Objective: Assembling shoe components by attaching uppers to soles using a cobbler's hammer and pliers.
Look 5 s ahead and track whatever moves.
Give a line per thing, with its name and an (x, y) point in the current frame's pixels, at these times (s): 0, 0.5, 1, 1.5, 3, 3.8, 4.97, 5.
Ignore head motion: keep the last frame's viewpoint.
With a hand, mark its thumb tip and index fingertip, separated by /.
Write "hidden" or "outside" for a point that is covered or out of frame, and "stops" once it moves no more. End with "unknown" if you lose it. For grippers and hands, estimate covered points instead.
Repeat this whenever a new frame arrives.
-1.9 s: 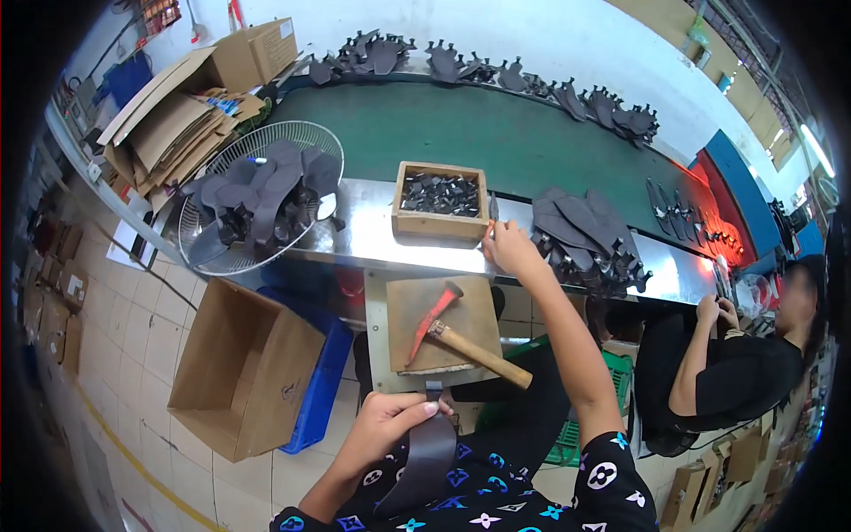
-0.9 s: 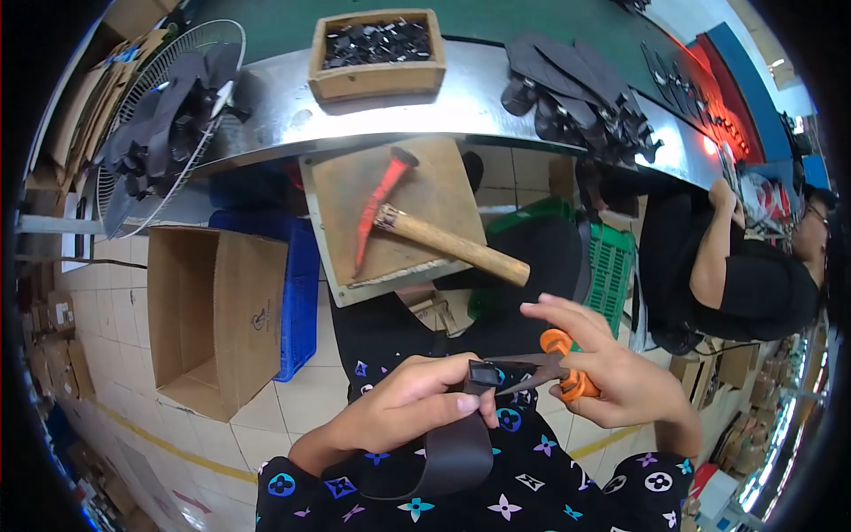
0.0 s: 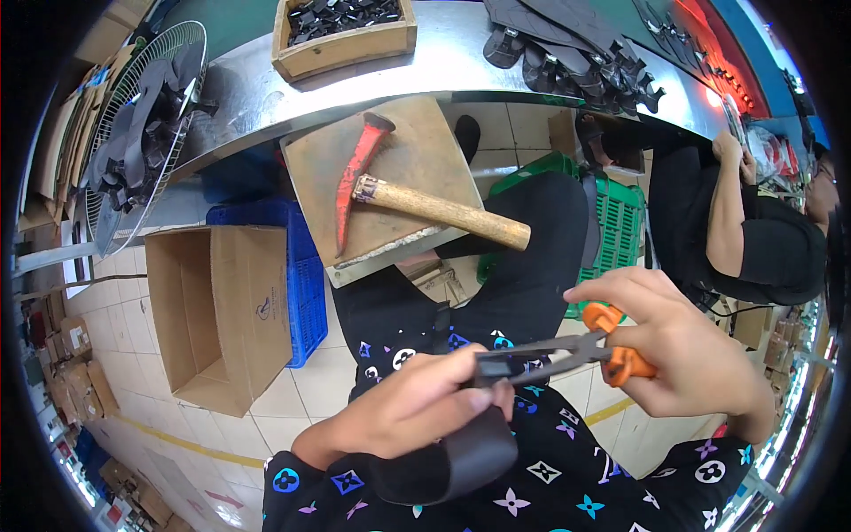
orange-handled pliers: (593, 347) (577, 357) (574, 352) (562, 353) (446, 36) stops
red-headed cobbler's hammer: (404, 199) (404, 199) (404, 199) (404, 199) (404, 199) (404, 199) (419, 208) (425, 206)
black heeled shoe sole: (476, 450) (479, 451) (489, 433) (485, 428) (480, 514) (471, 515) (352, 386) (347, 381)
left hand: (489, 398)/(494, 400) (500, 398)/(496, 403) (498, 378)/(506, 383) (485, 373)/(496, 375) (525, 474)/(534, 486) (527, 491)/(535, 511) (360, 305)/(373, 270) (337, 299)/(347, 266)
right hand: (624, 373)/(621, 355) (609, 382)/(589, 351) (600, 391)/(593, 365) (601, 390)/(592, 369) (547, 468)/(510, 435) (566, 474)/(551, 428) (460, 236)/(451, 168) (464, 238)/(455, 173)

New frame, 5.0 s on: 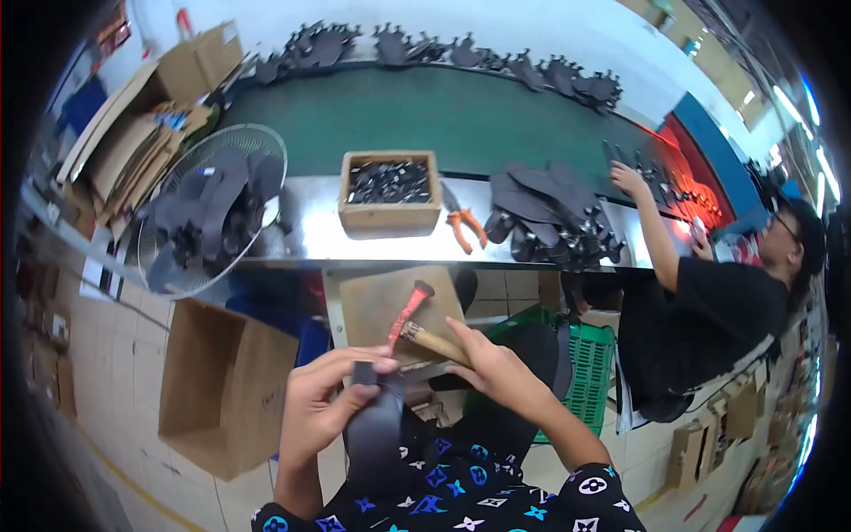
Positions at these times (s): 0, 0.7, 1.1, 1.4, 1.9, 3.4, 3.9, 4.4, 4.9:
red-headed cobbler's hammer: (431, 342) (595, 390) (437, 328) (533, 272) (410, 322) hidden (454, 339) (506, 415) (576, 369)
black heeled shoe sole: (375, 436) (415, 356) (420, 356) (415, 359) (468, 504) hidden hidden hidden hidden
black heeled shoe sole: hidden hidden hidden hidden hidden (533, 242) (404, 347) (460, 361) (460, 361)
left hand: (379, 385)/(387, 367) (397, 323)/(389, 290) (402, 325)/(393, 288) (398, 329)/(393, 308) (473, 465)/(455, 471) (442, 316)/(401, 244) (370, 309)/(363, 292) (373, 174)/(374, 170) (367, 165)/(365, 162)
right hand: (455, 368)/(454, 321) (493, 392)/(503, 350) (471, 361)/(472, 342) (496, 325)/(499, 295) (449, 374)/(440, 339) (436, 339)/(421, 315) (463, 365)/(491, 331) (479, 430)/(499, 438) (526, 388)/(522, 359)

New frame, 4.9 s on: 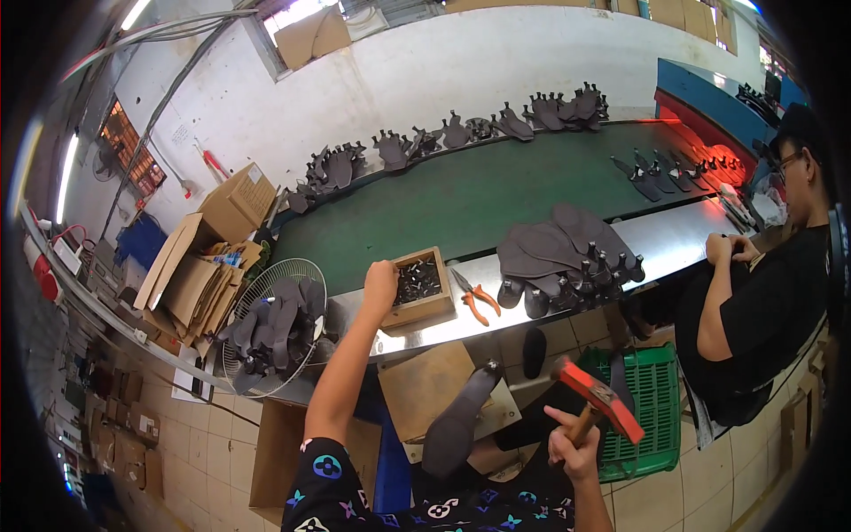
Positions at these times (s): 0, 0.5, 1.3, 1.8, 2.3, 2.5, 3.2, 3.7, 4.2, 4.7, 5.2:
red-headed cobbler's hammer: (594, 408) (569, 359) (557, 355) (431, 353) (428, 393) (425, 387) (450, 380) (458, 377) (487, 366) (470, 360) (443, 406)
black heeled shoe sole: (460, 418) (460, 418) (463, 416) (471, 420) (472, 427) (474, 425) (469, 423) (470, 425) (470, 423) (471, 446) (449, 530)
small black heel tip: hidden (485, 398) (515, 389) (446, 377) hidden hidden hidden (442, 378) (442, 378) (468, 417) (476, 487)
left hand: (396, 275)/(394, 273) (472, 414)/(472, 386) (502, 372)/(496, 358) (450, 384)/(443, 369) (447, 388)/(443, 372) (446, 385)/(443, 369) (447, 383)/(443, 372) (454, 392)/(425, 353) (457, 404)/(399, 355) (459, 430)/(462, 413) (466, 501)/(484, 513)
right hand: (554, 436)/(548, 410) (505, 407)/(503, 371) (520, 393)/(522, 386) (446, 369)/(448, 362) (458, 382)/(443, 376) (457, 385)/(437, 374) (473, 412)/(462, 369) (476, 411)/(465, 369) (490, 412)/(481, 372) (485, 378)/(469, 344) (483, 489)/(466, 474)

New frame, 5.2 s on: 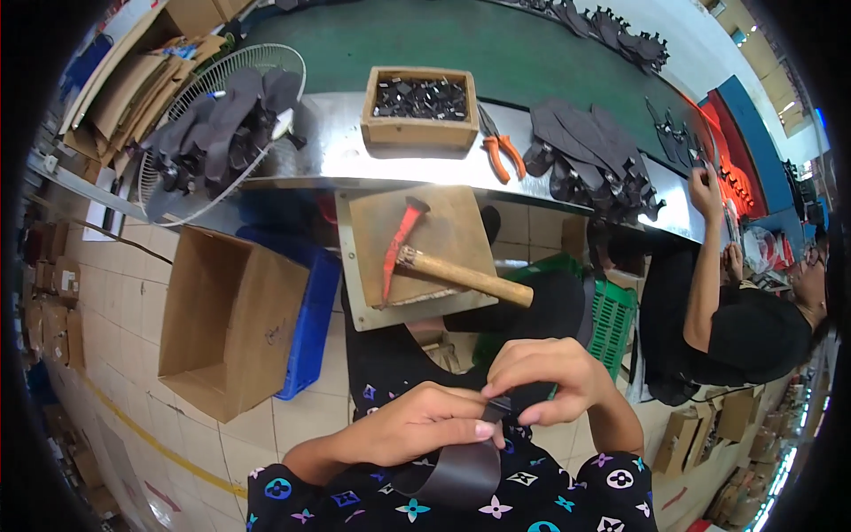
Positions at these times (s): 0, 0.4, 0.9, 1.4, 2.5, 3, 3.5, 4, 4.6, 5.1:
red-headed cobbler's hammer: (437, 269) (437, 269) (437, 269) (437, 269) (576, 364) (572, 298) (611, 268) (613, 275) (426, 181) (398, 219)
black heeled shoe sole: (465, 468) (464, 504) (334, 300) hidden hidden hidden hidden hidden hidden hidden
black heeled shoe sole: hidden hidden hidden (587, 94) (419, 271) (419, 271) (419, 271) (419, 271) (419, 282) (423, 296)
small black heel tip: (497, 404) (533, 468) (221, 226) hidden hidden hidden hidden hidden hidden hidden
small black heel tip: hidden hidden hidden hidden hidden hidden (461, 157) (512, 274) hidden hidden
left hand: (491, 427)/(498, 440) (511, 483)/(511, 502) (255, 235)/(271, 218) (378, 200)/(298, 135) (375, 105)/(372, 101) (379, 94)/(377, 85) (462, 162)/(431, 143) (485, 279)/(440, 254) (422, 211)/(411, 198) (414, 221)/(407, 198)
right hand: (516, 412)/(492, 386) (534, 483)/(523, 447) (600, 211)/(604, 203) (557, 94)/(553, 105) (552, 368)/(555, 356) (543, 310)/(537, 309) (556, 278)/(556, 235) (529, 300)/(531, 280) (424, 203)/(425, 195) (433, 230)/(412, 206)

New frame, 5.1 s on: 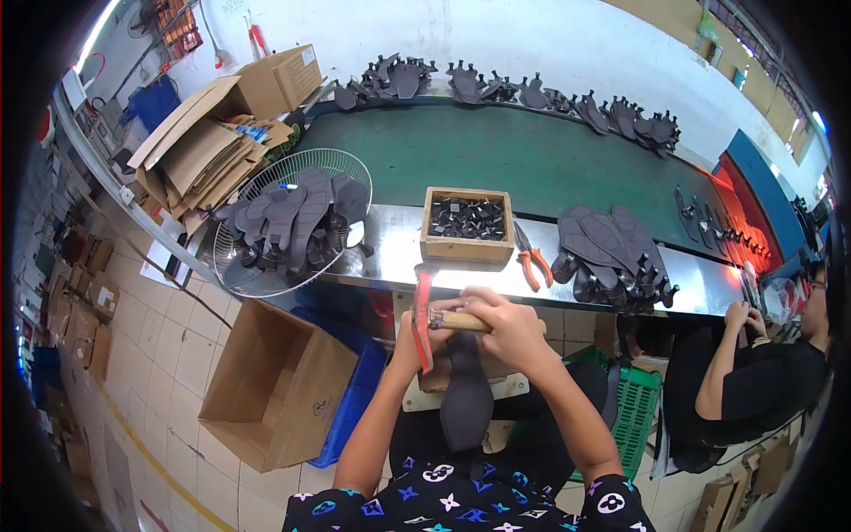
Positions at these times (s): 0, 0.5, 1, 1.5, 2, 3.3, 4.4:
red-headed cobbler's hammer: (449, 321) (488, 320) (558, 326) (506, 314) (480, 359) stops
black heeled shoe sole: (465, 383) (465, 383) (464, 379) (478, 422) (489, 523) (494, 524) (302, 227)
small black heel tip: hidden hidden (455, 315) (477, 373) (538, 477) (540, 483) hidden
left hand: (461, 322)/(456, 302) (460, 322)/(461, 303) (464, 346)/(432, 284) (473, 394)/(472, 386) (519, 489)/(535, 496) (524, 494)/(514, 507) (235, 244)/(223, 228)
right hand: (476, 330)/(461, 310) (503, 363)/(502, 321) (531, 366)/(537, 342) (527, 347)/(519, 310) (540, 487)/(521, 465) (540, 492)/(525, 473) (648, 271)/(661, 267)

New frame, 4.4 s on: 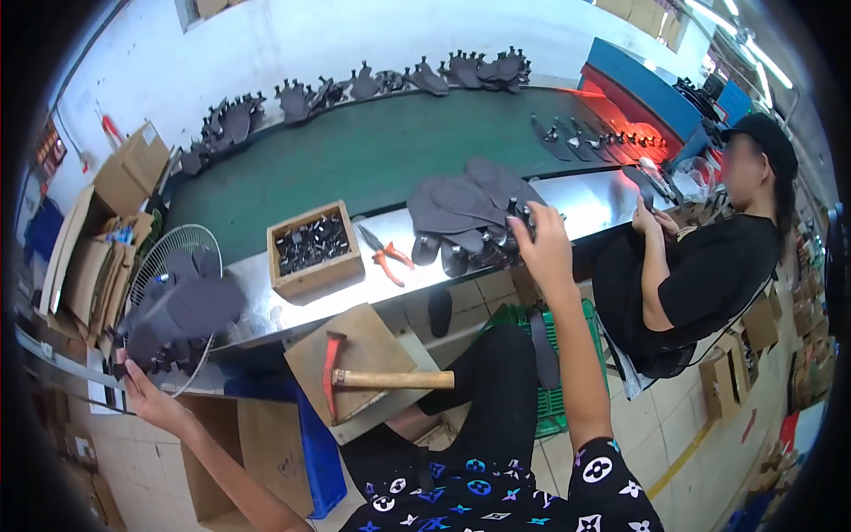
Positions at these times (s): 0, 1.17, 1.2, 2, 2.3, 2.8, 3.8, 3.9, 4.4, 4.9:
red-headed cobbler's hammer: (370, 380) (416, 383) (432, 380) (527, 386) (519, 358) (500, 334) (356, 303) (347, 312) (338, 355) (350, 352)
black heeled shoe sole: (179, 317) (168, 293) stops
black heeled shoe sole: (505, 193) (321, 425) (332, 419) (354, 383) (354, 383) (354, 383) (378, 395) stops
small black heel tip: hidden hidden hidden hidden hidden (329, 253) (343, 322) (340, 331) (343, 335) (345, 339)
left hand: (128, 363)/(118, 350) (283, 375)/(273, 350) (301, 373)/(287, 347) (324, 245)/(317, 242) (323, 239)/(318, 237) (325, 255)/(321, 251) (348, 336)/(324, 314) (350, 344)/(319, 317) (344, 351)/(337, 331) (346, 349)/(344, 335)
right hand: (516, 219)/(530, 208) (453, 394)/(454, 374) (469, 392)/(473, 380) (502, 404)/(505, 414) (490, 377)/(491, 388) (463, 352)/(458, 347) (355, 325)/(353, 312) (350, 330)/(352, 320) (369, 345)/(349, 336) (381, 381)/(363, 332)

